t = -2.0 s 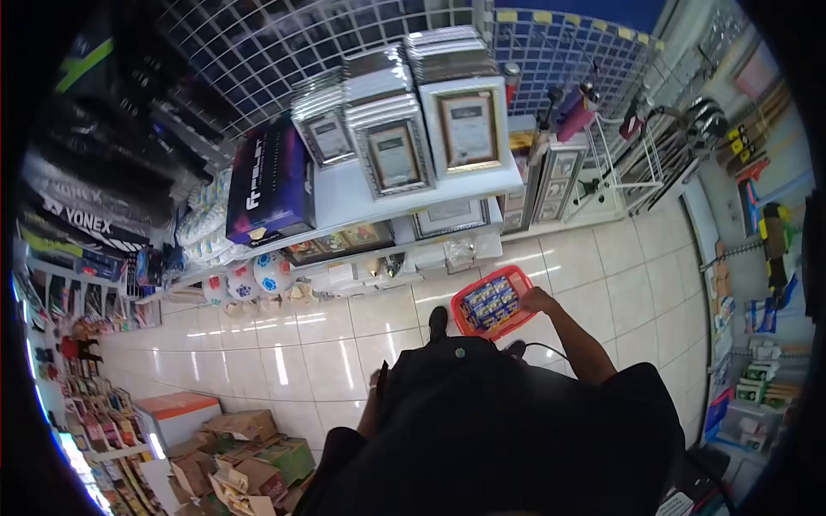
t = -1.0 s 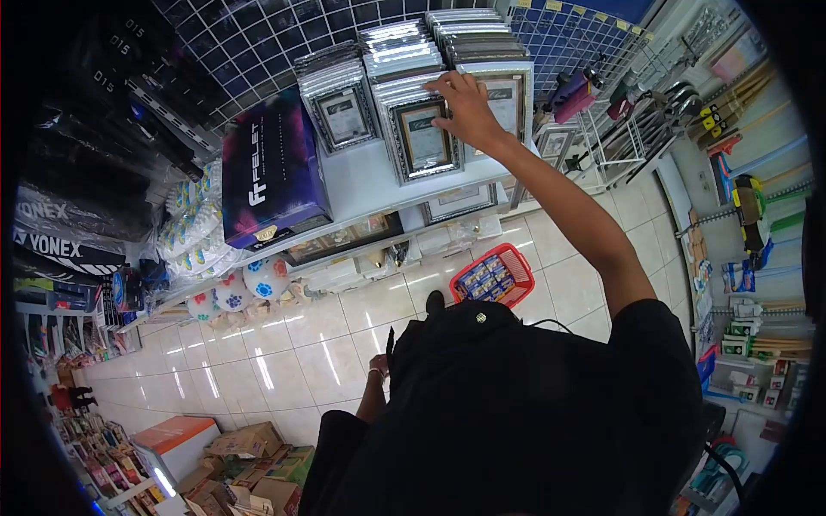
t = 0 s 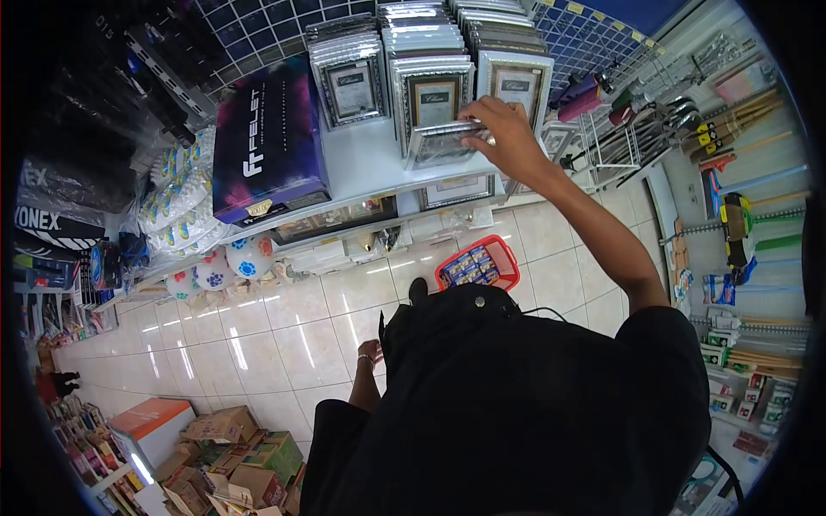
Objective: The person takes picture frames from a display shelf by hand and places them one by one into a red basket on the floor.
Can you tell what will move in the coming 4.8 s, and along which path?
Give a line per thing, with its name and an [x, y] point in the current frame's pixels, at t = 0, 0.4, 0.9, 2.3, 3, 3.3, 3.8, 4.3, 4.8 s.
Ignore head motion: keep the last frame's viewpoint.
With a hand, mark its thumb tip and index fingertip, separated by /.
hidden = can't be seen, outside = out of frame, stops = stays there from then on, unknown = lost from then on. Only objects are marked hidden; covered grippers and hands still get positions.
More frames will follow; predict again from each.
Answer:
silver picture frame: [444, 146] [514, 153] [554, 174] [475, 266] stops
left hand: [380, 340]/[379, 340] [368, 329]/[367, 329] [365, 323]/[364, 323] [453, 355]/[430, 343] [451, 352]/[429, 341] [450, 353]/[428, 341] [447, 356]/[426, 343] [450, 349]/[426, 337] [478, 273]/[471, 266]
right hand: [472, 142]/[470, 120] [566, 162]/[572, 151] [600, 182]/[615, 175] [489, 261]/[492, 258] [488, 259]/[497, 254] [486, 267]/[498, 260] [483, 271]/[497, 261] [494, 276]/[502, 267] [543, 306]/[555, 296]

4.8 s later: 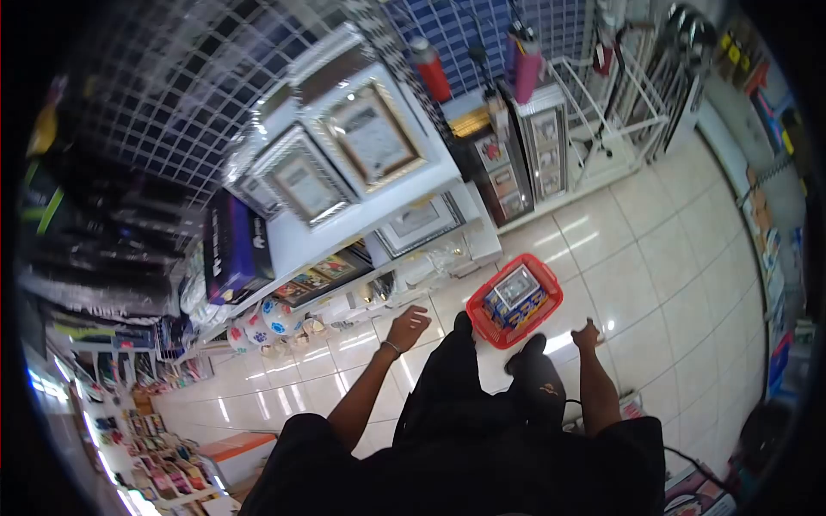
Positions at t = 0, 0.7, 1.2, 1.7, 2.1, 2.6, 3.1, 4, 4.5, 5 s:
silver picture frame: [305, 181] [305, 181] [293, 193] [406, 265] [492, 355] [517, 305] [517, 289] stops
left hand: [429, 321]/[426, 313] [288, 212]/[276, 209] [278, 221]/[269, 214] [360, 281]/[361, 252] [473, 349]/[480, 336] [443, 381]/[431, 364] [443, 390]/[431, 373] [451, 384]/[436, 368] [441, 340]/[436, 333] [278, 196]/[260, 196]
right hand: [572, 333]/[589, 317] [500, 408]/[506, 400] [516, 393]/[517, 389] [494, 325]/[485, 308] [497, 374]/[511, 367] [520, 313]/[530, 308] [519, 296]/[527, 296] [510, 322]/[516, 319] [551, 349]/[560, 344] [523, 387]/[533, 383]

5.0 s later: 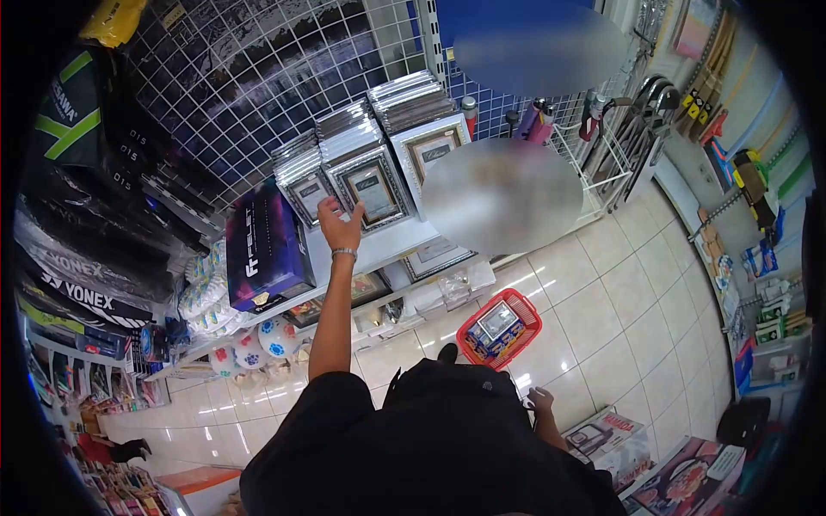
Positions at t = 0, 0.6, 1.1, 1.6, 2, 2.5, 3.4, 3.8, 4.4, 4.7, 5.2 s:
silver picture frame: [370, 191] [370, 191] [371, 193] [382, 216] [389, 244] [508, 326] [506, 328] [507, 332] stops
left hand: [357, 202]/[336, 199] [360, 201]/[341, 202] [360, 203]/[341, 203] [363, 234]/[357, 226] [365, 245]/[364, 236] [498, 327]/[500, 319] [508, 323]/[505, 318] [511, 328]/[507, 319] [507, 329]/[505, 319] [488, 349]/[487, 337] [509, 337]/[512, 332]
right hand: [529, 390]/[536, 387] [525, 396]/[530, 395] [524, 398]/[530, 398] [524, 394]/[529, 393] [527, 385]/[534, 385] [556, 335]/[539, 333] [510, 374]/[511, 371] [506, 395]/[509, 394] [499, 387]/[501, 387] [504, 391]/[507, 390] [568, 384]/[571, 380]

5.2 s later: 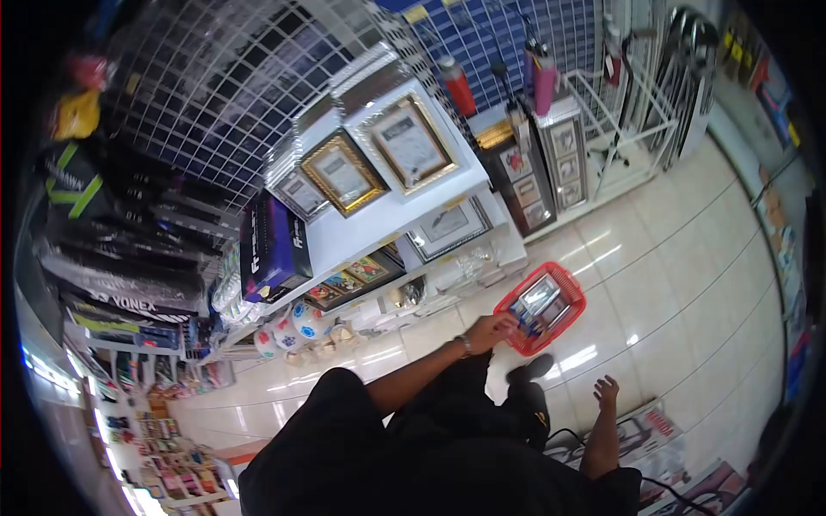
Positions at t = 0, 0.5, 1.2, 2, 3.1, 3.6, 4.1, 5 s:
gold picture frame: [343, 172] [343, 172] [338, 185] [503, 314] [541, 310] [542, 297] stops
left hand: [510, 331]/[515, 324] [329, 185]/[307, 186] [323, 199]/[309, 197] [481, 316]/[484, 296] [487, 360]/[485, 356] [467, 389]/[459, 374] [469, 386]/[461, 372] [478, 352]/[474, 346]
right hand: [600, 379]/[605, 374] [582, 387]/[582, 382] [551, 416]/[550, 411] [550, 351]/[541, 337] [544, 315]/[550, 316] [545, 302]/[554, 304] [542, 300]/[551, 303] [600, 353]/[606, 344]

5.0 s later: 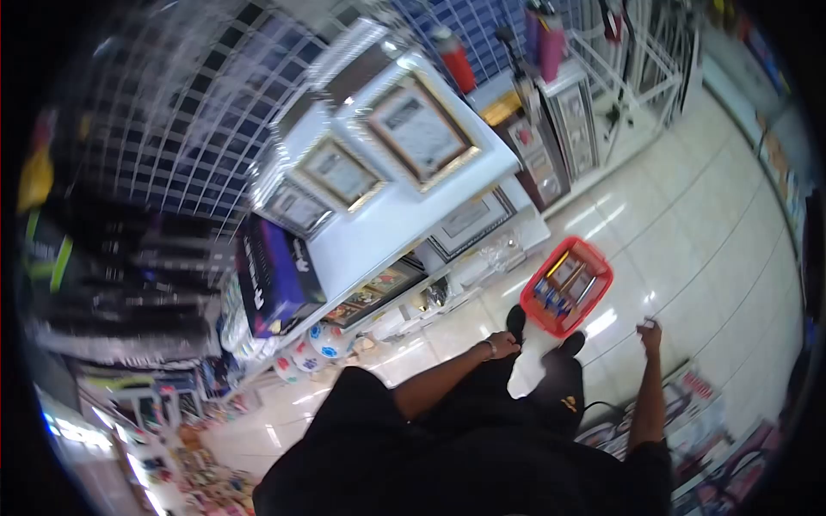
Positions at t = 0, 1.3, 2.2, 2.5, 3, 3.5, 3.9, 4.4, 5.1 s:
white picture frame with gold trim: [338, 172] [343, 178] [561, 296] [568, 279] [570, 284] [580, 286] stops
left hand: [519, 348]/[513, 342] [324, 199]/[314, 200] [549, 293]/[547, 286] [568, 276]/[567, 271] [570, 280]/[567, 275] [579, 286]/[577, 279] [579, 287]/[578, 277] [528, 350]/[528, 341] [325, 201]/[315, 202]
right hand: [640, 327]/[644, 317] [590, 390]/[591, 389] [573, 376]/[577, 373] [561, 391]/[565, 389] [573, 387]/[577, 385] [577, 385]/[582, 383] [580, 384]/[584, 382] [583, 385]/[585, 382] [594, 367]/[594, 362]

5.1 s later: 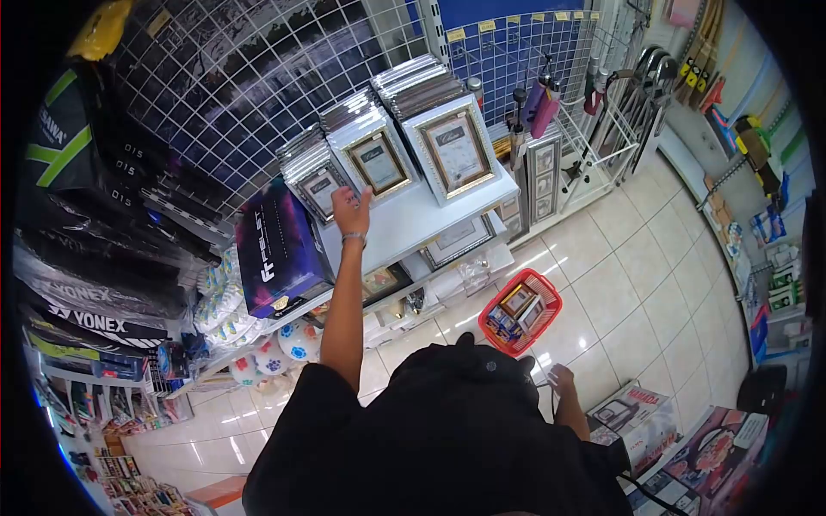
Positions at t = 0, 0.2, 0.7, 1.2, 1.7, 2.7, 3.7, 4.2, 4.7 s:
white picture frame with gold trim: [377, 164] [377, 164] [380, 170] [385, 208] [506, 276] [517, 311] [514, 309] [517, 308] [528, 308]
left hand: [368, 190]/[353, 190] [372, 185]/[350, 184] [374, 196]/[359, 195] [375, 241]/[366, 226] [477, 297]/[477, 271] [499, 316]/[500, 311] [499, 325]/[494, 314] [498, 324]/[497, 316] [482, 348]/[483, 344]
right hand: [556, 366]/[555, 364] [548, 378]/[547, 376] [546, 406]/[544, 406] [560, 360]/[559, 360] [552, 306]/[534, 300] [512, 328]/[517, 327] [506, 326]/[511, 324] [504, 332]/[512, 327] [550, 358]/[555, 353]

